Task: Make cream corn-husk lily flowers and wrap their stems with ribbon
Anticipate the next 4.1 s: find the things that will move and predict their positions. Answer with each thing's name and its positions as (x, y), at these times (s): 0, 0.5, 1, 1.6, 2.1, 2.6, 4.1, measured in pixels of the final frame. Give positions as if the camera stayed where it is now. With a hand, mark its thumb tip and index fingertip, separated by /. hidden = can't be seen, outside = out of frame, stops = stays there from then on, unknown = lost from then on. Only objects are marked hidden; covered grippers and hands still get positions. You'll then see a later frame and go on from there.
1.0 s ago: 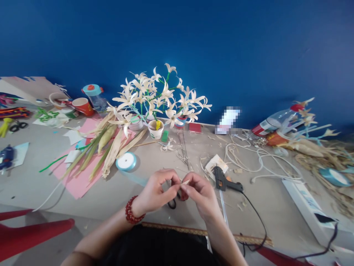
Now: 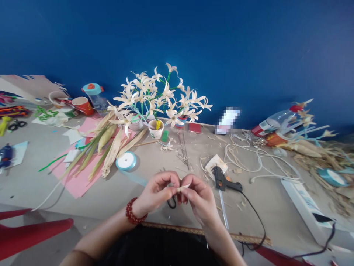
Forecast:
small cream corn-husk petal: (183, 188) (184, 186) (183, 190) (181, 193) (179, 191) (166, 169) (165, 170)
left hand: (180, 188)/(176, 191) (179, 185)/(176, 192) (179, 187)/(174, 195) (174, 190)/(172, 196) (173, 188)/(171, 193) (161, 172)/(163, 174) (165, 169)/(159, 176)
right hand: (181, 187)/(184, 191) (182, 187)/(183, 190) (181, 190)/(181, 194) (190, 191)/(189, 196) (182, 189)/(183, 193) (184, 187)/(186, 194) (183, 192)/(185, 201)

